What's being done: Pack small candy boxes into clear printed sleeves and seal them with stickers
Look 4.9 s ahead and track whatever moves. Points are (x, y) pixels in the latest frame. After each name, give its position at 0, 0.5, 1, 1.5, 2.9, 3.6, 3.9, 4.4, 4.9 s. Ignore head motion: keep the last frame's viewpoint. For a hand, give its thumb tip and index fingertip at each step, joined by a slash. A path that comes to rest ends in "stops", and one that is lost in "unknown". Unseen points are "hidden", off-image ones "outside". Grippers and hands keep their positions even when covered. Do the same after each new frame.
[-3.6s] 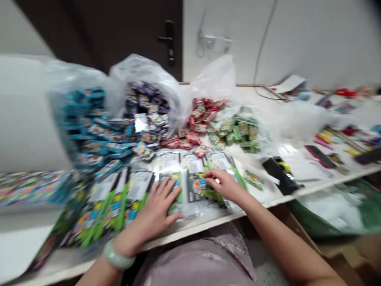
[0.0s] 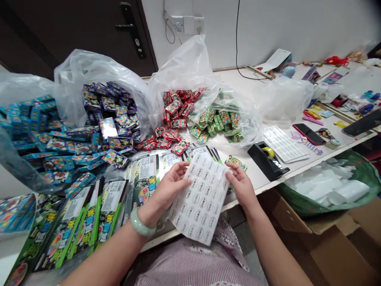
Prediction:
white sheet of oval stickers: (199, 197) (176, 216) (172, 221) (170, 223) (165, 219) (171, 226) (168, 223) (164, 226) (162, 228)
left hand: (194, 182)/(191, 168) (180, 180)/(179, 171) (194, 186)/(197, 179) (195, 185)/(194, 191) (188, 183)/(188, 188) (186, 185)/(185, 188) (184, 185)/(184, 189) (182, 186)/(182, 188) (182, 186)/(181, 187)
right hand: (227, 172)/(228, 165) (208, 179)/(209, 177) (205, 185)/(207, 185) (204, 188)/(205, 187) (194, 185)/(190, 183) (194, 185)/(193, 185) (193, 185)/(192, 184) (192, 186)/(190, 186) (192, 186)/(190, 187)

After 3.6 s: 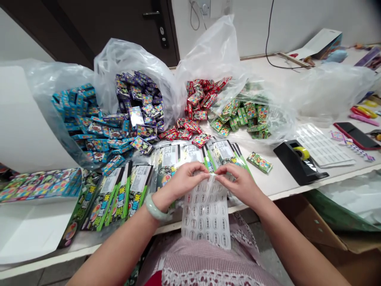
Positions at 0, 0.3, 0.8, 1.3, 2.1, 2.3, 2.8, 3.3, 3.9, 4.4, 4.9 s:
white sheet of oval stickers: (206, 211) (203, 209) (200, 211) (198, 212) (197, 212) (196, 212) (193, 211) (191, 212) (190, 213) (193, 213) (203, 193)
left hand: (209, 175)/(208, 178) (207, 175)/(207, 179) (205, 175)/(205, 178) (205, 175)/(204, 177) (204, 176)/(203, 177) (203, 177)/(202, 177) (192, 173)/(193, 173) (191, 175)/(192, 174) (191, 175)/(190, 179) (193, 176)/(195, 173) (192, 164)/(190, 165)
right hand: (217, 176)/(216, 176) (216, 176)/(215, 175) (215, 177)/(213, 177) (214, 177)/(213, 178) (213, 177)/(212, 178) (212, 177)/(210, 176) (206, 176)/(204, 177) (200, 176)/(199, 176) (199, 176)/(196, 173) (198, 175)/(194, 175) (252, 165)/(251, 157)

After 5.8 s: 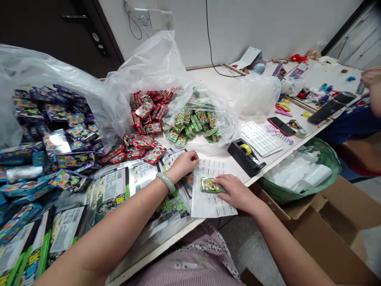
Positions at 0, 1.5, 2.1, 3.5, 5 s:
white sheet of oval stickers: (213, 189) hidden (179, 222) stops
clear sleeve with black and green print: (111, 195) (111, 214) (91, 207) (118, 236) (96, 270)
left hand: (199, 162)/(198, 162) (94, 247)/(78, 224) (59, 226)/(74, 202) (85, 219)/(90, 197) (63, 244)/(70, 244)
right hand: (219, 195)/(212, 183) (100, 186)/(104, 184) (56, 210)/(76, 207) (116, 213)/(127, 183) (99, 220)/(105, 223)

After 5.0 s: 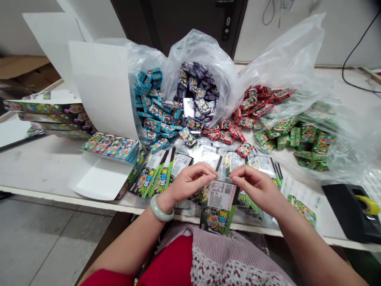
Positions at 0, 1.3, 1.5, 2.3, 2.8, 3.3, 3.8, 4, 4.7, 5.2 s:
white sheet of oval stickers: (307, 208) (306, 208) (297, 208) (305, 217) stops
clear sleeve with black and green print: (218, 207) (227, 200) (227, 202) (228, 203) (222, 202) (223, 201) (219, 187) (203, 174) (201, 173) (207, 177)
green candy box: hidden hidden hidden hidden hidden hidden hidden hidden (290, 148) (277, 155)
left hand: (214, 179)/(216, 181) (219, 172)/(219, 172) (219, 173)/(218, 172) (226, 177)/(226, 177) (224, 175)/(223, 177) (226, 178)/(223, 174) (211, 157)/(208, 153) (194, 148)/(190, 145) (190, 163)/(182, 156) (200, 181)/(207, 160)
right hand: (233, 179)/(231, 182) (331, 190)/(319, 184) (326, 198)/(318, 192) (262, 184)/(263, 188) (226, 173)/(231, 176) (226, 171)/(230, 173) (250, 155)/(248, 154) (277, 142)/(276, 138) (295, 150)/(294, 150) (287, 157)/(280, 155)

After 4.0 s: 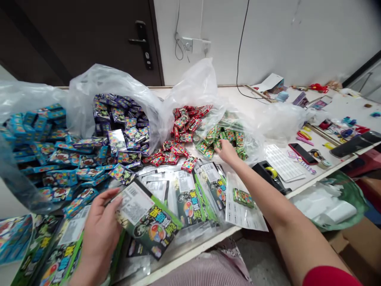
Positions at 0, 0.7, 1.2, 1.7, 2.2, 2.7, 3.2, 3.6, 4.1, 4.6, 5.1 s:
clear sleeve with black and green print: (146, 218) (149, 215) (152, 219) (156, 209) (155, 210) (158, 215) (152, 210) (144, 208) (143, 206) (144, 214) (149, 219)
green candy box: hidden (223, 152) (213, 163) (199, 185) (186, 197) (186, 205) hidden hidden hidden hidden hidden
red candy box: (189, 164) (189, 164) (189, 164) (189, 164) (189, 164) (189, 164) (189, 164) (188, 166) (187, 178) (186, 189) (176, 205)
left hand: (125, 193)/(121, 191) (127, 212)/(118, 205) (146, 228)/(147, 199) (153, 228)/(154, 192) (156, 232)/(151, 191) (158, 238)/(155, 196) (150, 232)/(145, 194) (143, 228)/(135, 195) (143, 226)/(133, 193) (145, 235)/(137, 198) (147, 245)/(144, 201)
right hand: (212, 151)/(211, 148) (226, 153)/(226, 153) (219, 162)/(216, 161) (197, 194)/(201, 175) (193, 207)/(180, 186) (195, 214)/(176, 199) (185, 190)/(177, 181) (189, 163)/(193, 157) (191, 184)/(187, 181) (188, 201)/(180, 180) (185, 214)/(167, 201)

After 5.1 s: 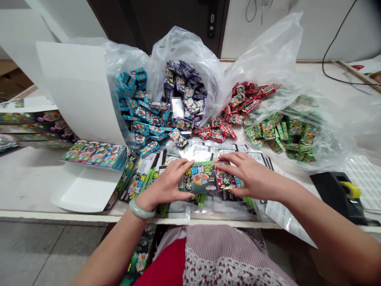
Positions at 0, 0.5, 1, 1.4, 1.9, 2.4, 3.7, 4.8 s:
clear sleeve with black and green print: (197, 177) (197, 175) (170, 177) (157, 172) (162, 171) (171, 173) (147, 176) (160, 170)
red candy box: (224, 176) (217, 171) hidden hidden hidden hidden hidden hidden
purple candy box: (179, 138) (179, 138) (179, 138) (182, 139) (200, 156) (196, 165) hidden hidden
left hand: (193, 196)/(196, 162) (194, 194)/(194, 160) (169, 197)/(162, 163) (160, 189)/(148, 160) (165, 186)/(155, 159) (169, 192)/(163, 160) (153, 195)/(137, 166) (162, 186)/(151, 159)
right hand: (230, 186)/(216, 169) (219, 187)/(213, 160) (184, 143)/(187, 139) (187, 137)/(189, 138) (205, 172)/(198, 149) (203, 176)/(188, 155) (161, 137)/(159, 135) (204, 165)/(201, 147)

